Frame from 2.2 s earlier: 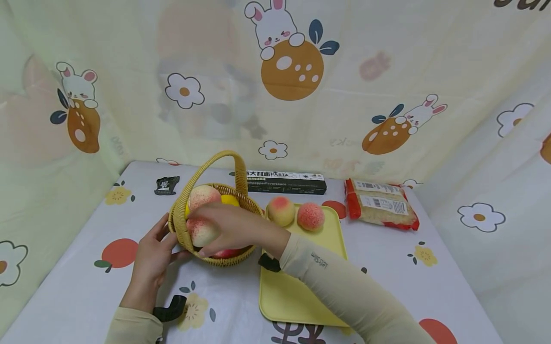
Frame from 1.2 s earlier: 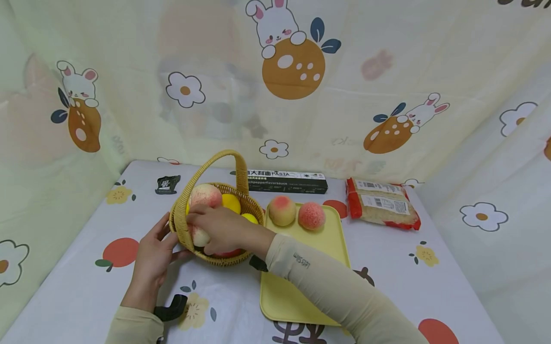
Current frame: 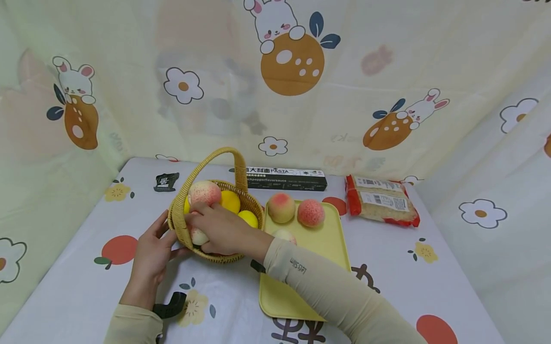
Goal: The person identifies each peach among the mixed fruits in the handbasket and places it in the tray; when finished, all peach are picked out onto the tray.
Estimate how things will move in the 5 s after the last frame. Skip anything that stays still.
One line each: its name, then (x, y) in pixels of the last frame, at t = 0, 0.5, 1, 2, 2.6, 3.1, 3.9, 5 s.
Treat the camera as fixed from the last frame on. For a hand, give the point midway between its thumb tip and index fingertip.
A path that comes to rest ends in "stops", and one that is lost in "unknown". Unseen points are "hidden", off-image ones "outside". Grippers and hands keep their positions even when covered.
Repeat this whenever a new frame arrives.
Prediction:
pale peach with pink speckles: (201, 234) (201, 234) (202, 232) (224, 244) (260, 242) (281, 244) (317, 239) (319, 248)
right hand: (205, 231) (205, 232) (208, 231) (229, 245) (259, 245) (277, 243) (310, 236) (315, 245)

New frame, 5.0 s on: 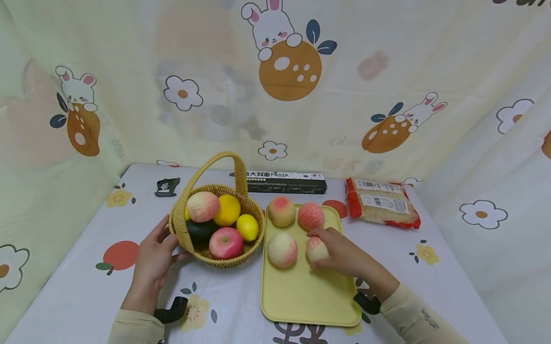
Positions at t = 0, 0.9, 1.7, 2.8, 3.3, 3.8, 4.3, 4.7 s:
pale peach with pink speckles: (319, 250) (324, 249) (328, 239) stops
right hand: (316, 248) (322, 243) (338, 238) (306, 228) (275, 216) (248, 208) (222, 210) (210, 213)

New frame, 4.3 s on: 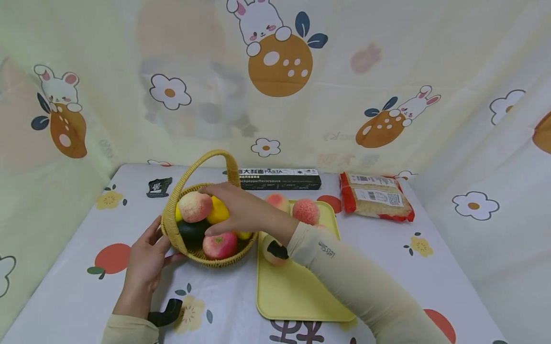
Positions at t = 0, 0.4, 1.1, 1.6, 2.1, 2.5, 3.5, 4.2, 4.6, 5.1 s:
pale peach with pink blush: (195, 206) (195, 206) (191, 209) (191, 208) (190, 209) (190, 208) (197, 210) (219, 217) (235, 226) (256, 242)
right hand: (215, 210) (202, 213) (194, 212) (194, 212) (195, 213) (196, 213) (199, 211) (222, 222) (236, 229) (255, 244)

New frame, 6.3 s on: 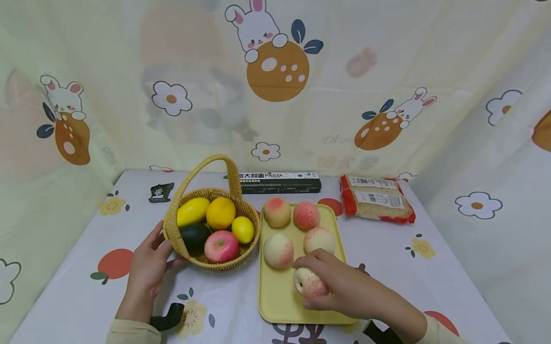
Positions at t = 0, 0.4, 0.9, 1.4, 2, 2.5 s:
pale peach with pink blush: (309, 282) (302, 291) (289, 291) (286, 290) (290, 292) (299, 301)
right hand: (305, 282) (299, 291) (286, 291) (284, 291) (289, 288) (299, 289)

